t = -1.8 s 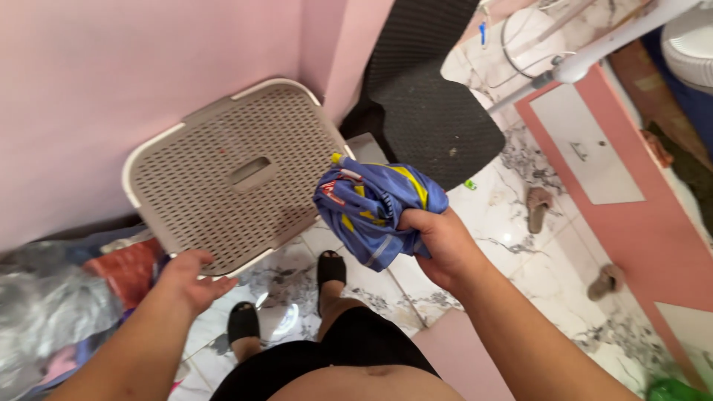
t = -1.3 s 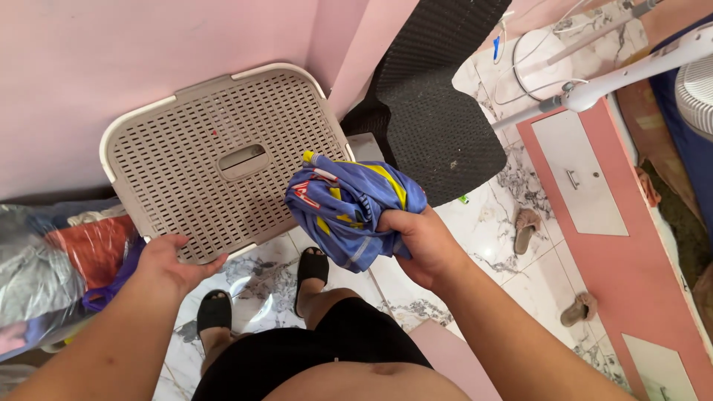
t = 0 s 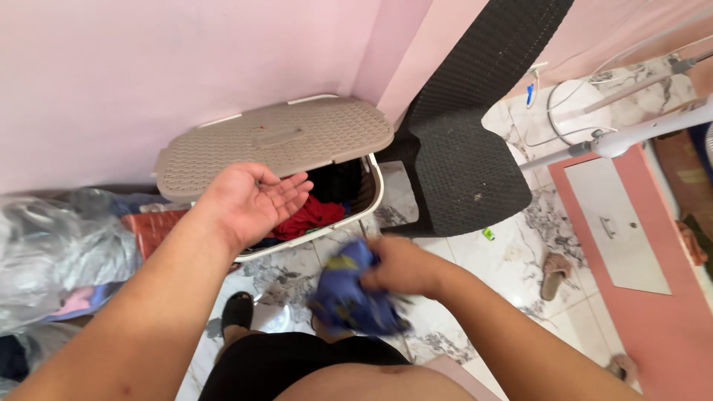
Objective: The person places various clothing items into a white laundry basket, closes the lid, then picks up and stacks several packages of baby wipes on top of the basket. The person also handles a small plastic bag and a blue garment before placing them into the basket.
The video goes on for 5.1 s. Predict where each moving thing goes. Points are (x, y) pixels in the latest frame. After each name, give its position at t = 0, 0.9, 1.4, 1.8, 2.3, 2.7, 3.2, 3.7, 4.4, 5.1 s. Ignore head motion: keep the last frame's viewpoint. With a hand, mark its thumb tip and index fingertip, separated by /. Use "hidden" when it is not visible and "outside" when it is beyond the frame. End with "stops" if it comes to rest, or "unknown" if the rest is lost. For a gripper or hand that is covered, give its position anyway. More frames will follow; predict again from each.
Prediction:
beige perforated basket lid: (275, 143) (243, 167) (257, 171) stops
left hand: (274, 178)/(291, 176) (244, 215)/(254, 218) (211, 215)/(226, 209) (30, 329)/(59, 309) outside outside outside outside outside outside
right hand: (361, 280)/(351, 259) (360, 233)/(356, 232) (295, 213)/(290, 215) (196, 258)/(195, 258) outside outside outside outside outside outside

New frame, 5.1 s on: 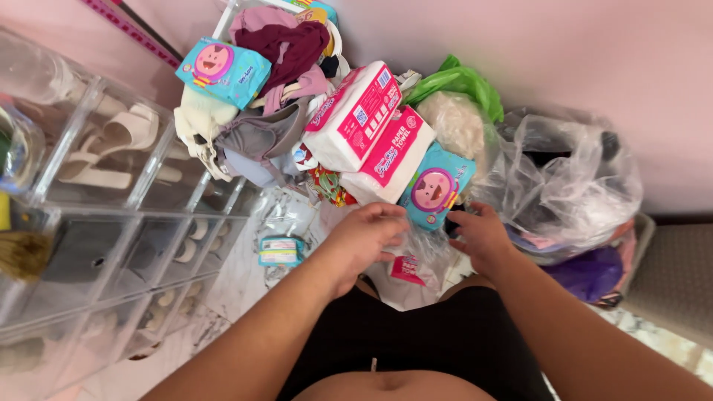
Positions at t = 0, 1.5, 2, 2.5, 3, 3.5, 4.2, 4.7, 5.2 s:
turquoise baby wipes pack: (436, 186) (445, 164) (447, 162) (488, 208) (573, 286) outside outside outside outside
left hand: (402, 222)/(405, 216) (411, 187)/(412, 177) (392, 194)/(393, 185) (424, 212)/(417, 198) (628, 336)/(594, 278) outside outside outside outside
right hand: (451, 215)/(468, 205) (436, 154)/(451, 145) (437, 150)/(443, 146) (506, 205)/(501, 200) (703, 341)/(695, 300) outside outside outside outside

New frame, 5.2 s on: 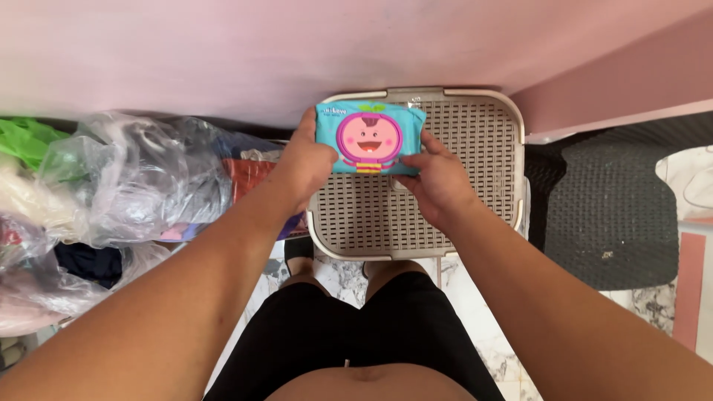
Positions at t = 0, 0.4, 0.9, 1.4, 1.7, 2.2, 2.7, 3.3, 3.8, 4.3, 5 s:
turquoise baby wipes pack: (369, 138) (378, 123) (249, 99) stops
left hand: (333, 158)/(324, 108) (363, 154)/(341, 104) (321, 180)/(317, 144) (114, 295)/(139, 260) outside outside outside outside outside outside outside
right hand: (407, 157)/(410, 128) (411, 137)/(416, 122) (391, 174)/(389, 155) (258, 258)/(255, 243) (117, 279)/(123, 264) outside outside outside outside outside outside

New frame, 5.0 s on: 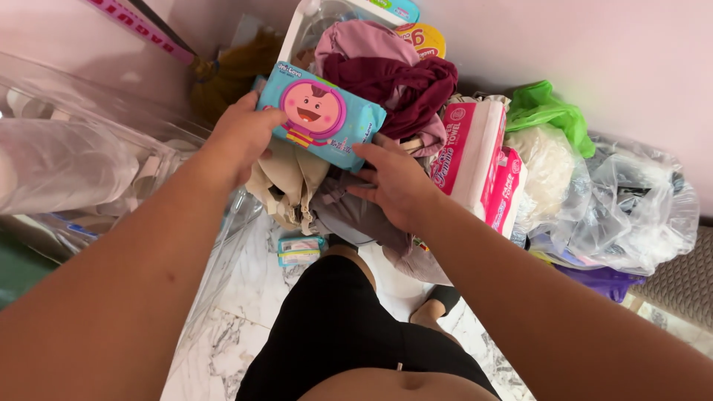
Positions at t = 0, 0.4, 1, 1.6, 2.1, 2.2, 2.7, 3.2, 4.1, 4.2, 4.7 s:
turquoise baby wipes pack: (320, 115) (340, 126) (521, 270) outside outside outside outside outside outside stops
left hand: (284, 114)/(261, 91) (310, 121)/(293, 107) (511, 310)/(493, 274) outside outside outside outside outside outside outside outside
right hand: (359, 145)/(353, 135) (361, 161)/(382, 149) (568, 341)/(579, 306) outside outside outside outside outside outside outside outside

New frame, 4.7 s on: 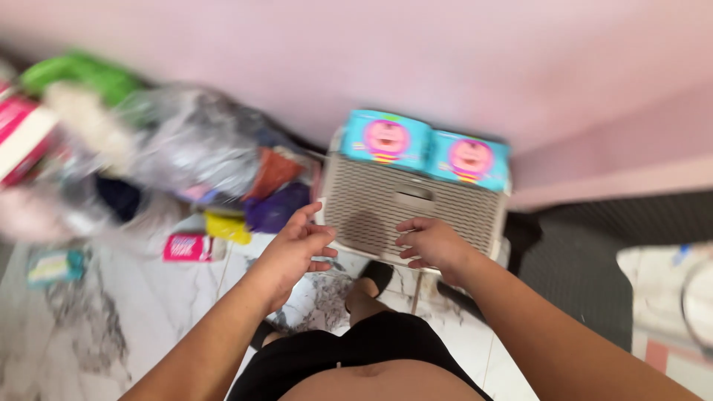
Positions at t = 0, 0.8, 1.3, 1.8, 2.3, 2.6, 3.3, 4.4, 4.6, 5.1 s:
left hand: (331, 235)/(321, 207) outside outside outside outside outside outside (18, 285)/(31, 282) (24, 284)/(36, 281) (36, 288)/(37, 286)
right hand: (402, 238)/(397, 230) (53, 264)/(61, 259) outside outside outside outside outside (28, 267)/(39, 268) (30, 265)/(39, 265) (60, 268)/(70, 262)

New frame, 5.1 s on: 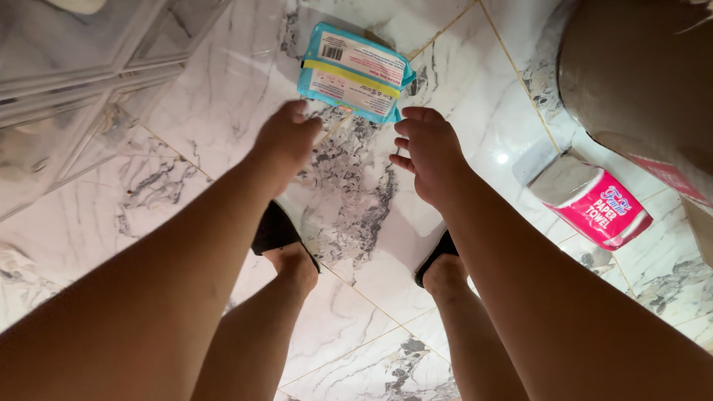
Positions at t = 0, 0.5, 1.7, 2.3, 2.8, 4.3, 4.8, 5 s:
turquoise baby wipes pack: (355, 74) (346, 90) (395, 179) hidden hidden hidden hidden hidden
left hand: (320, 122)/(306, 103) (314, 116)/(288, 71) (326, 199)/(320, 172) (310, 260)/(365, 264) unknown
right hand: (399, 126)/(401, 112) (381, 136)/(405, 112) (458, 182)/(449, 155) unknown

